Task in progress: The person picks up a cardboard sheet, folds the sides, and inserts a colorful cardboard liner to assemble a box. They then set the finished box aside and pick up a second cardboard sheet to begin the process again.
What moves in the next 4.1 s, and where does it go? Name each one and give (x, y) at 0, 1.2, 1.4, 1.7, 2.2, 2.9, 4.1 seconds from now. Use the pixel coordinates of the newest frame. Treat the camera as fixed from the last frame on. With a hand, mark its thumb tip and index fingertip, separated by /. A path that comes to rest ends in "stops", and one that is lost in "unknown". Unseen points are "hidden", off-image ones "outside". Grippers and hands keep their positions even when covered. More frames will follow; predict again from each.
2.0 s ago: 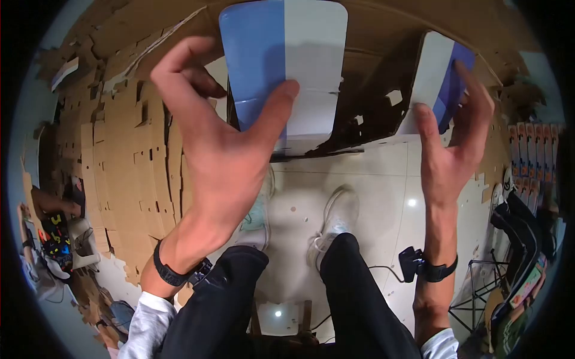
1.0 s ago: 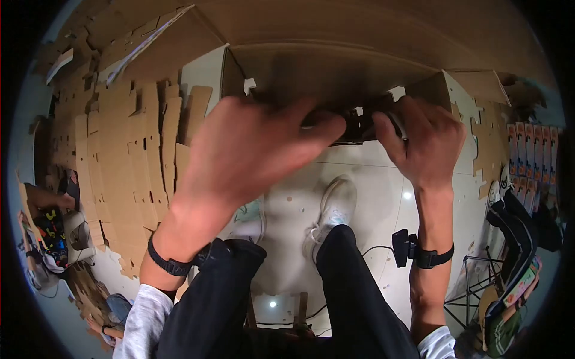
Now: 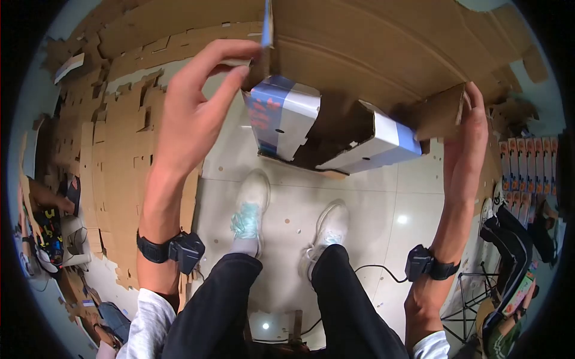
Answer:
colorful peach-print cardboard box: (346, 99) (324, 150) (328, 132) (327, 142) (317, 189) (321, 197) (319, 198)
left hand: (238, 66)/(243, 43) (261, 177)/(272, 85) (281, 163)/(275, 73) (295, 120)/(264, 11) (296, 112)/(292, 115) (295, 125)/(290, 137) (293, 130)/(302, 135)
right hand: (479, 105)/(460, 76) (424, 155)/(410, 127) (401, 166)/(416, 111) (465, 145)/(464, 104) (371, 118)/(363, 127) (374, 136)/(374, 151) (375, 141)/(373, 149)

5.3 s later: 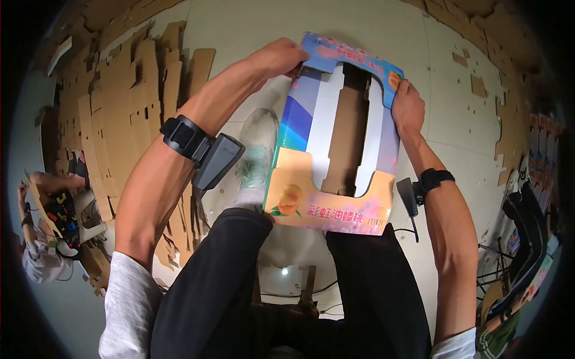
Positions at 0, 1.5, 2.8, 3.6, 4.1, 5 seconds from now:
colorful peach-print cardboard box: (338, 139) (334, 145) (455, 158) (485, 214) stops
flat brown die-cut cardboard sheet: (121, 126) (121, 126) (128, 143) (136, 131) (130, 120) (247, 114)
left hand: (312, 54)/(305, 69) (333, 129)/(336, 110) (179, 160)/(161, 144) (156, 149)/(149, 140) (285, 130)/(290, 104) (309, 199)/(328, 192)
right hand: (406, 81)/(400, 87) (362, 122)/(387, 90) (465, 199)/(451, 195) (427, 187)/(422, 188) (374, 103)/(348, 110) (422, 165)/(422, 132)

